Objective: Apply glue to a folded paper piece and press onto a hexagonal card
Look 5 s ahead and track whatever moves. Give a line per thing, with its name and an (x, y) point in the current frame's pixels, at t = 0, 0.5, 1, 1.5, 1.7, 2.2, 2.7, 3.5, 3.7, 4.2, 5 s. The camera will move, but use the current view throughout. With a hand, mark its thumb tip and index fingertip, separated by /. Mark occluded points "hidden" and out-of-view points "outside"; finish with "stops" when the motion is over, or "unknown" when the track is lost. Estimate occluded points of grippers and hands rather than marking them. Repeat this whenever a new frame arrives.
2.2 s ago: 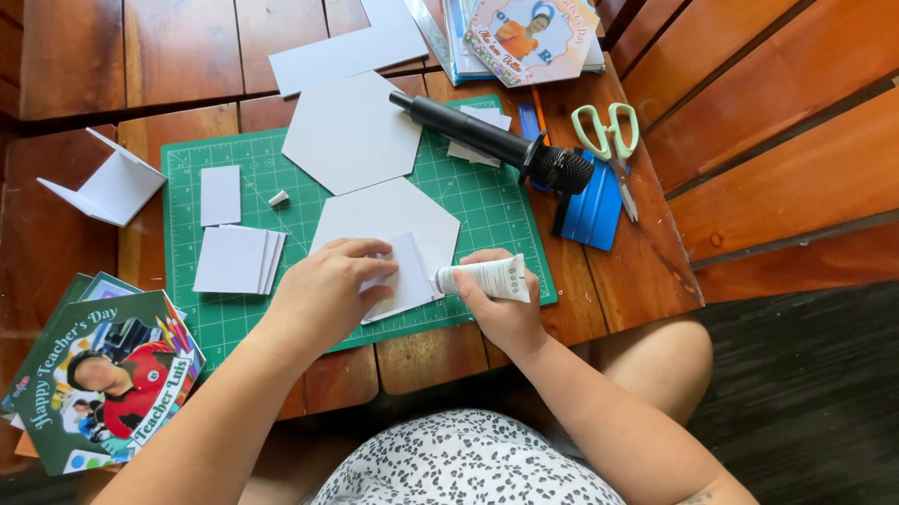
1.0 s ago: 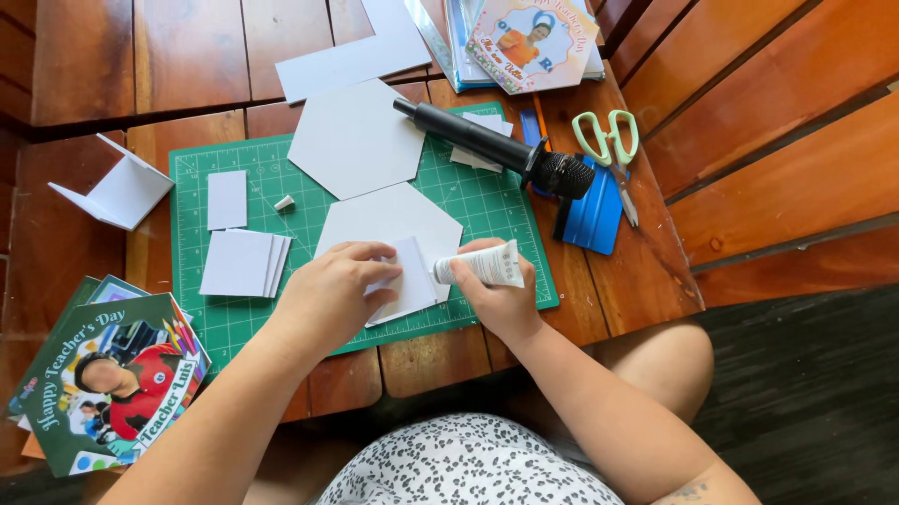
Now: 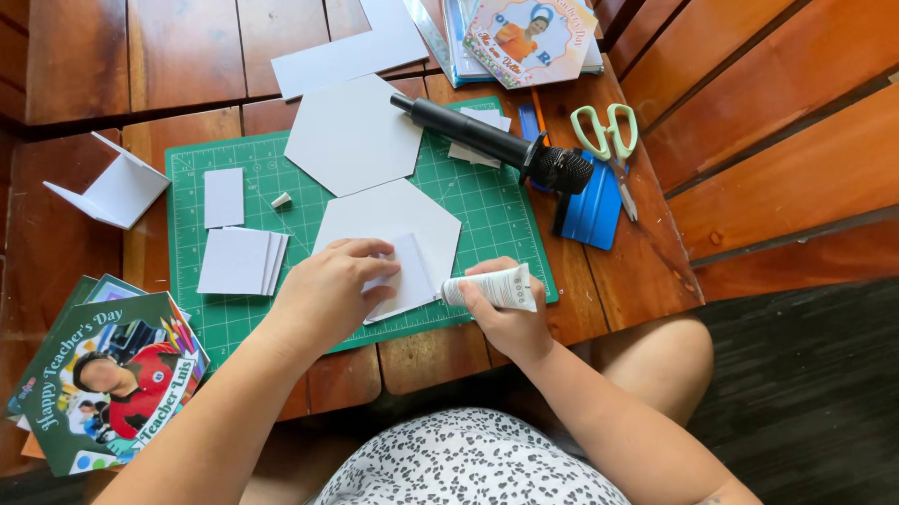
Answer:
white glue tube: (490, 289) (498, 292) (516, 269) (544, 263) (552, 258) (553, 261) (556, 256) (572, 252) (564, 250) (535, 275) (507, 279)
white hexagonal card: (386, 245) (386, 245) (386, 245) (387, 258) (392, 275) (386, 278) (409, 277) (411, 284) (407, 271) stops
folded white paper stand: (399, 276) (399, 276) (394, 277) (404, 282) (419, 297) (415, 297) (453, 279) (451, 259) (443, 238) (438, 225) (447, 222)
left hand: (391, 292)/(392, 276) (392, 293)/(392, 276) (305, 248)/(341, 221) (357, 236)/(350, 212) (344, 267)/(333, 240) (315, 312)/(406, 220) (374, 356)/(390, 233) (430, 372)/(389, 265) (448, 343)/(378, 258) (413, 270)/(393, 251) (445, 259)/(448, 240)
right hand: (462, 282)/(466, 278) (469, 287)/(475, 280) (529, 251)/(511, 252) (557, 245)/(537, 247) (567, 238)/(545, 242) (569, 240)/(545, 243) (572, 234)/(550, 241) (593, 233)/(568, 243) (586, 233)/(566, 236) (517, 265)/(529, 250) (476, 275)/(489, 260)

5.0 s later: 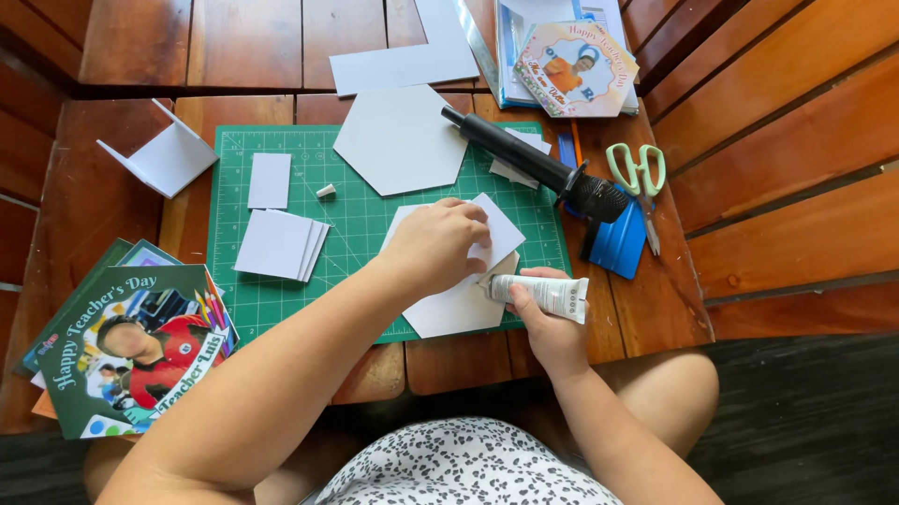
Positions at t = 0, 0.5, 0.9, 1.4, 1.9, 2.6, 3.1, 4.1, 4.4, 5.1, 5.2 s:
white glue tube: (539, 295) (541, 293) (541, 292) (546, 287) (565, 272) (568, 272) (567, 271) (542, 293) (533, 302) (543, 307) (530, 320)
left hand: (483, 268)/(487, 250) (482, 270)/(487, 252) (482, 269)/(487, 252) (482, 270)/(487, 252) (483, 270)/(487, 252) (483, 270)/(488, 252) (482, 270)/(486, 252) (481, 271)/(485, 251) (481, 271)/(485, 251) (393, 316)/(406, 249) (393, 322)/(404, 253)
right hand: (510, 287)/(522, 275) (514, 286)/(524, 274) (514, 286)/(524, 274) (520, 280)/(529, 268) (539, 261)/(551, 252) (543, 260)/(556, 250) (543, 259)/(555, 250) (517, 282)/(528, 273) (507, 290)/(517, 281) (553, 297)/(536, 286) (536, 312)/(522, 300)

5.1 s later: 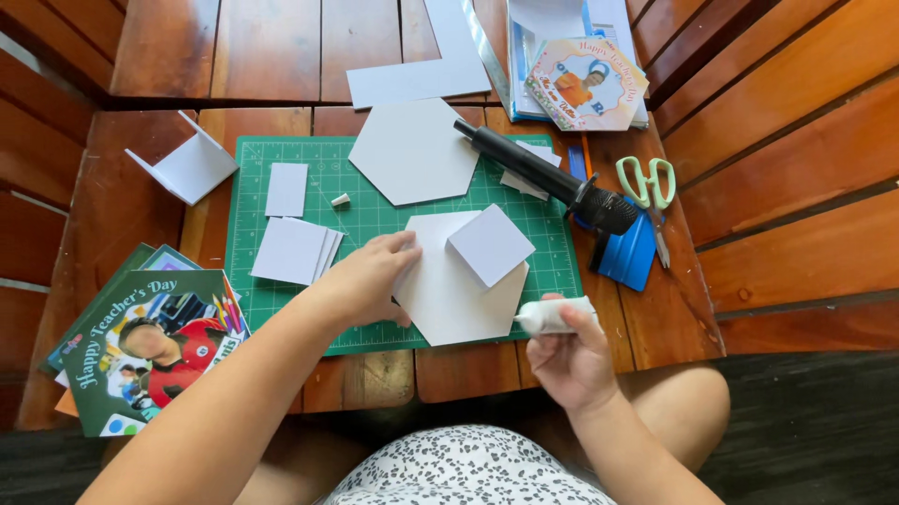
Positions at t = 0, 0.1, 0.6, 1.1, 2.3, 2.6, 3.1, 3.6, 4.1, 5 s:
white glue tube: (553, 316) (540, 328) (549, 316) (556, 314) (501, 280) (497, 279) (497, 280) (498, 281) (503, 294) (501, 291)
white hexagonal card: (459, 278) (460, 280) (475, 260) (478, 271) stops
folded white paper stand: (490, 245) (490, 247) (488, 219) (477, 230) stops
left hand: (404, 322)/(418, 256) (404, 328)/(416, 260) (466, 292)/(439, 281) (448, 307)/(420, 269) (432, 327)/(406, 298) stops
right hand: (563, 306)/(547, 294) (546, 320)/(533, 309) (535, 309)/(541, 294) (544, 304)/(553, 291) (490, 273)/(497, 261) (488, 275)/(496, 262) (489, 276)/(496, 261) (490, 276)/(496, 261) (495, 288)/(502, 274) (492, 287)/(499, 271)

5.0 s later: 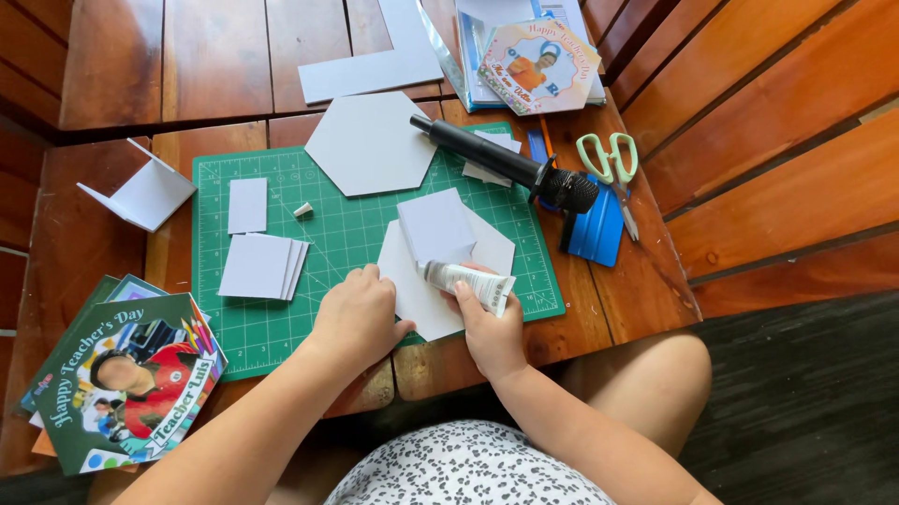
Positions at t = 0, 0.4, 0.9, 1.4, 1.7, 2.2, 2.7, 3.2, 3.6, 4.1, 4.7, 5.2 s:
white glue tube: (469, 283) (493, 292) (452, 293) (443, 284) (442, 284) (445, 286) (447, 286) (447, 288) (445, 287) (452, 295) (558, 244) (564, 238)
left hand: (405, 327)/(378, 303) (404, 326)/(377, 303) (402, 327)/(378, 304) (402, 327)/(378, 304) (407, 329)/(377, 305) (404, 335)/(377, 305) (404, 335)/(377, 304) (404, 335)/(378, 303) (403, 337)/(378, 302) (404, 336)/(379, 302) (491, 340)/(491, 316) (523, 287)/(532, 251)
right hand: (459, 281)/(466, 264) (479, 291)/(486, 270) (446, 306)/(439, 276) (444, 297)/(436, 263) (446, 296)/(437, 261) (450, 304)/(440, 266) (452, 305)/(441, 269) (456, 306)/(443, 273) (450, 302)/(440, 267) (458, 317)/(446, 279) (578, 240)/(559, 226) (589, 233)/(566, 223)

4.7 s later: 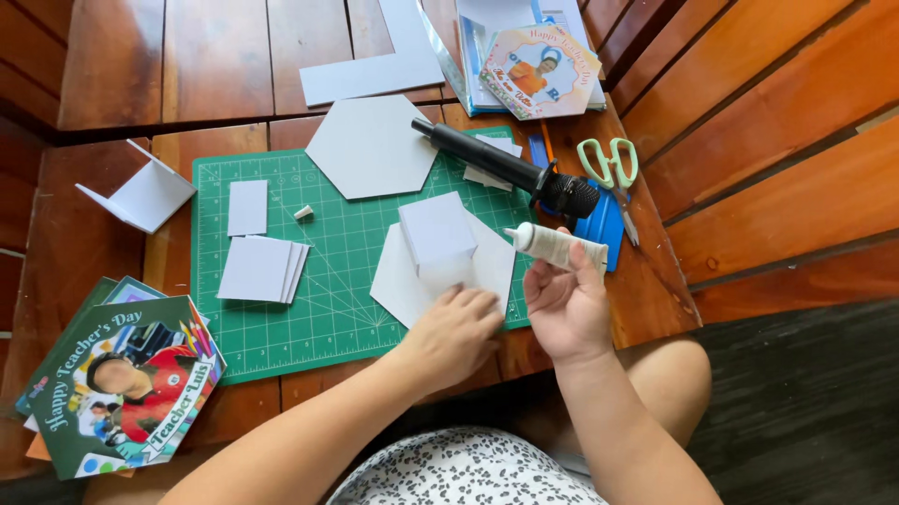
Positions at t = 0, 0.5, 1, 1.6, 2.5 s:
white glue tube: (559, 248) (566, 243) (526, 233) (494, 218) (526, 216)
white hexagonal card: (441, 275) (438, 274) (363, 320) (368, 320) (398, 292)
folded white paper stand: (437, 231) (435, 231) (374, 277) (380, 273) (434, 276)
left hand: (492, 345)/(492, 321) (524, 292)/(533, 256) (396, 396)/(420, 354) (412, 386)/(354, 318) (341, 353)/(382, 311)
right hand: (580, 245)/(560, 231) (591, 238)/(568, 228) (541, 230)/(532, 221) (510, 212)/(505, 210) (556, 204)/(530, 191)

